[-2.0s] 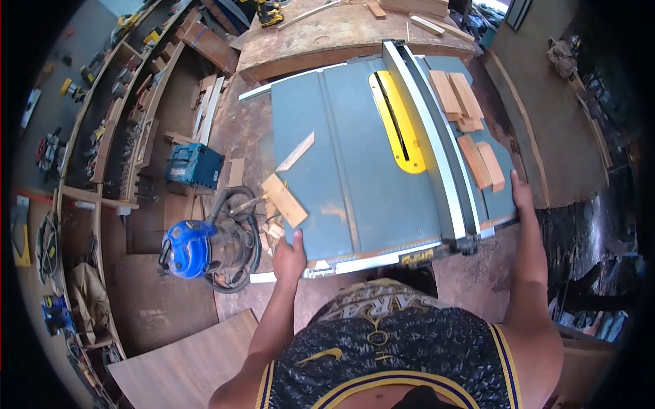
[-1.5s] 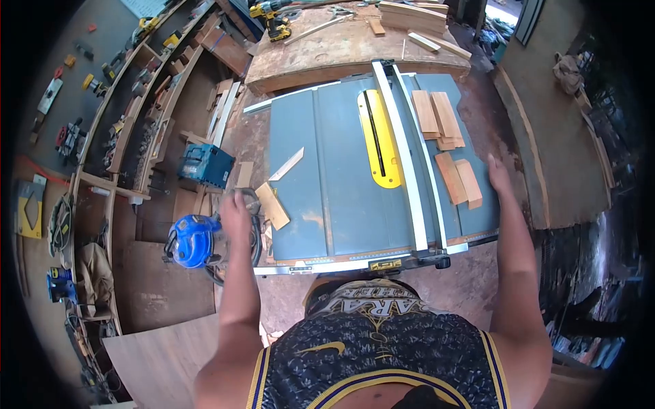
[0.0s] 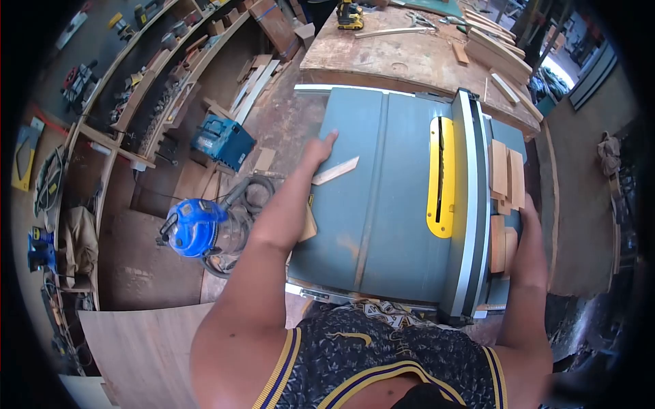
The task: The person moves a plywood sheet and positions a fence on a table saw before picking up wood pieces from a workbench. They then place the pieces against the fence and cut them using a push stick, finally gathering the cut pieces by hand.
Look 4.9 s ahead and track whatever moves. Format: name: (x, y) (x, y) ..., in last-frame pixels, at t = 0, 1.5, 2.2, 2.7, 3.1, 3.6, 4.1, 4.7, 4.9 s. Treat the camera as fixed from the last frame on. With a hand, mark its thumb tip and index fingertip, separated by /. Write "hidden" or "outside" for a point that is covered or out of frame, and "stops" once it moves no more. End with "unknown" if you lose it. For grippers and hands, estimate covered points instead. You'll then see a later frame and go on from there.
short rectangular wood block: (308, 223) (308, 223) (308, 223) (288, 224) (274, 226) (262, 223) (287, 287) (420, 290) (436, 266)
left hand: (335, 132)/(324, 145) (340, 122)/(323, 132) (290, 158)/(287, 155) (249, 264)/(249, 260) (282, 235)/(278, 226) (267, 230)/(270, 223) (277, 270)/(296, 275) (406, 263)/(415, 267) (425, 254)/(426, 242)
right hand: (515, 225)/(507, 228) (521, 180)/(510, 187) (527, 190)/(524, 195) (359, 287)/(364, 273) (347, 265)/(351, 249) (346, 268)/(351, 253) (335, 283)/(349, 261) (405, 306)/(424, 275) (422, 284)/(441, 263)

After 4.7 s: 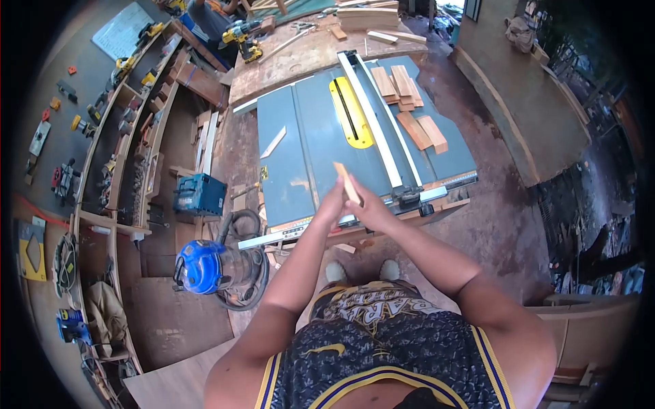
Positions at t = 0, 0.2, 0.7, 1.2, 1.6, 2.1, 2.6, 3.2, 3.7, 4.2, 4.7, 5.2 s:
short rectangular wood block: (347, 183) (360, 169) (371, 158) (368, 146) (367, 155) (365, 153) (338, 118) (342, 116) (342, 117) (343, 117) (355, 149) (369, 153)
left hand: (337, 178)/(351, 183) (353, 170)/(353, 163) (362, 182)/(363, 161) (366, 163)/(357, 145) (370, 172)/(361, 156) (365, 175)/(362, 157) (336, 134)/(330, 122) (337, 127)/(334, 120) (337, 128)/(334, 119) (337, 129)/(334, 119) (348, 165)/(347, 150) (366, 173)/(364, 154)
right hand: (347, 204)/(350, 176) (359, 188)/(363, 166) (365, 192)/(371, 172) (378, 250)/(378, 239) (403, 272)/(402, 263) (398, 275)/(397, 266) (387, 272)/(389, 265) (374, 237)/(381, 234) (373, 228)/(375, 223) (369, 229)/(375, 223) (373, 226)/(380, 221) (375, 242)/(389, 238)

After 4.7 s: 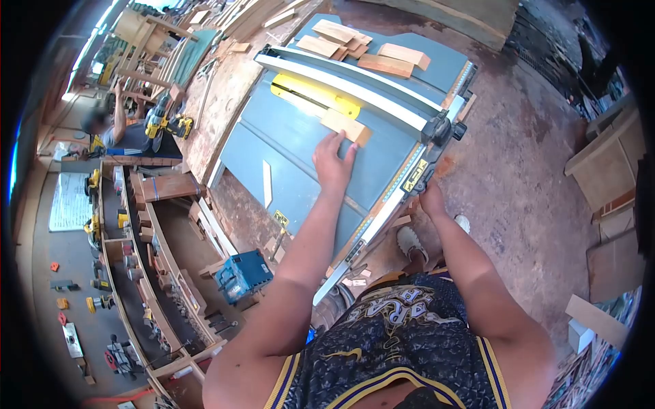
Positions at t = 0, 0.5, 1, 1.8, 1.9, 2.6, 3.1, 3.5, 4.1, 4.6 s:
short rectangular wood block: (346, 127) (363, 119) (362, 121) (360, 124) (361, 123) hidden hidden (355, 117) stops
black plastic push stick: hidden hidden hidden hidden hidden (384, 41) (381, 45) (416, 27) (479, 23) (467, 76)
left hand: (354, 146)/(340, 133) (377, 139)/(361, 123) (378, 136)/(360, 122) (384, 140)/(362, 128) (386, 140)/(364, 128) (413, 83)/(392, 73) (410, 79)/(390, 72) (412, 71)/(389, 63) (404, 79)/(392, 75) (369, 134)/(354, 127)
right hand: (419, 185)/(421, 175) (432, 198)/(442, 184) (477, 200)/(479, 189) (505, 162)/(503, 158) (507, 152)/(505, 149) (386, 35)/(382, 35) (379, 41)/(374, 42) (429, 25)/(426, 25) (488, 33)/(481, 32) (506, 95)/(478, 77)

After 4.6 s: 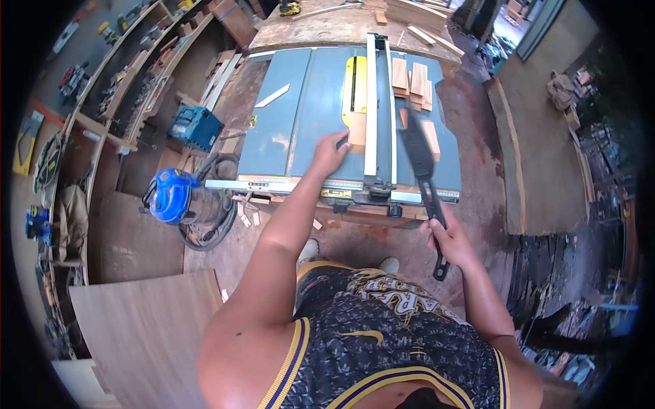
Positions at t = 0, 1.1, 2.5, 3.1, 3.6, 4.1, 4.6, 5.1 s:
short rectangular wood block: (357, 132) (357, 132) (356, 132) (344, 158) (355, 148) stops
black plastic push stick: (427, 186) (348, 180) (348, 188) (342, 248) (348, 201) (351, 190) (347, 196) (349, 198)
left hand: (347, 144)/(346, 131) (345, 149)/(348, 135) (351, 150)/(353, 132) (331, 152)/(342, 144) (351, 162)/(350, 142) stops
right hand: (433, 223)/(434, 196) (356, 206)/(356, 172) (348, 216)/(354, 178) (339, 279)/(353, 247) (356, 235)/(353, 199) (352, 220)/(356, 187) (354, 232)/(355, 192) (350, 238)/(355, 190)

